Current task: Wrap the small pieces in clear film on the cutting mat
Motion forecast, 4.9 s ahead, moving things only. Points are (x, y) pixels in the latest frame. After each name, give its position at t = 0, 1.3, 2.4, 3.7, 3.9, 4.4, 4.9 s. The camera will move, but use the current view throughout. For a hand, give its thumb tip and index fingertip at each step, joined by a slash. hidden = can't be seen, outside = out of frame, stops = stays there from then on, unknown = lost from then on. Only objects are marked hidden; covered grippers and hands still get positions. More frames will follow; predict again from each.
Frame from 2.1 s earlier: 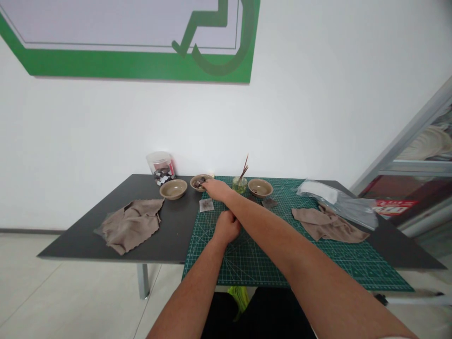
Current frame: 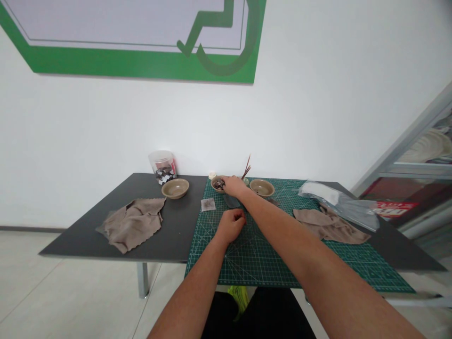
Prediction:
small translucent grey square sheet: (272, 202) (272, 202) (272, 205) (268, 195) (255, 199) (259, 204) (259, 203)
left hand: (242, 221)/(245, 225) (243, 211)/(241, 204) (245, 212)/(243, 207) (246, 211)/(240, 208) stops
right hand: (224, 185)/(222, 181) (248, 206)/(246, 205) (267, 208)/(272, 200) (265, 197)/(263, 195) (252, 199)/(249, 195) (255, 205)/(254, 202) (257, 203)/(256, 198)

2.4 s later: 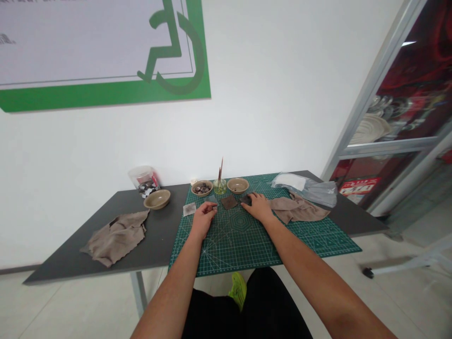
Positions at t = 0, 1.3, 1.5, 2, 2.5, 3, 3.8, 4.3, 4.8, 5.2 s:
small translucent grey square sheet: (246, 200) (233, 191) (221, 196) (225, 200) (227, 200) (226, 198) (225, 197) (231, 191) (231, 198) (231, 200)
right hand: (243, 203)/(248, 196) (232, 194)/(231, 192) (221, 197)/(218, 194) (225, 202)/(224, 200) (227, 200)/(226, 196) (227, 197)/(228, 194) (228, 195)/(229, 194) (227, 199)/(226, 196) stops

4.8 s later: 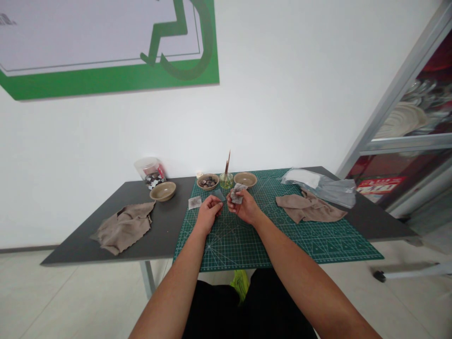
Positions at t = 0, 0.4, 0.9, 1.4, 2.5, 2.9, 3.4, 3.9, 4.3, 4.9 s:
small translucent grey square sheet: (238, 193) (238, 196) (235, 195) (232, 196) (228, 195) (223, 196) (227, 196) stops
right hand: (236, 194)/(233, 194) (235, 194)/(234, 193) (234, 191)/(232, 193) (231, 193)/(231, 194) (229, 195)/(227, 196) stops

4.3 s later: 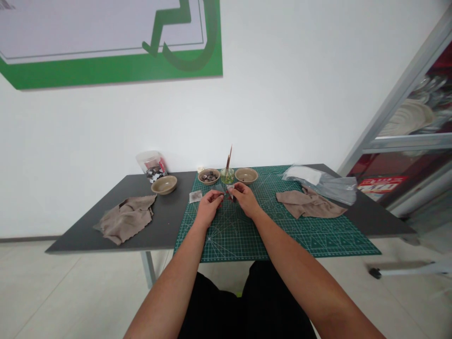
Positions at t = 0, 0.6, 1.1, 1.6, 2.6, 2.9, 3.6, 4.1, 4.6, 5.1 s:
right hand: (230, 189)/(231, 191) (229, 193)/(231, 192) (224, 196)/(226, 195) (224, 196)/(223, 196) (223, 197)/(224, 195) (224, 196)/(224, 195) (224, 198)/(223, 196) (224, 197)/(222, 196) (224, 197)/(225, 195) (227, 192)/(230, 192)

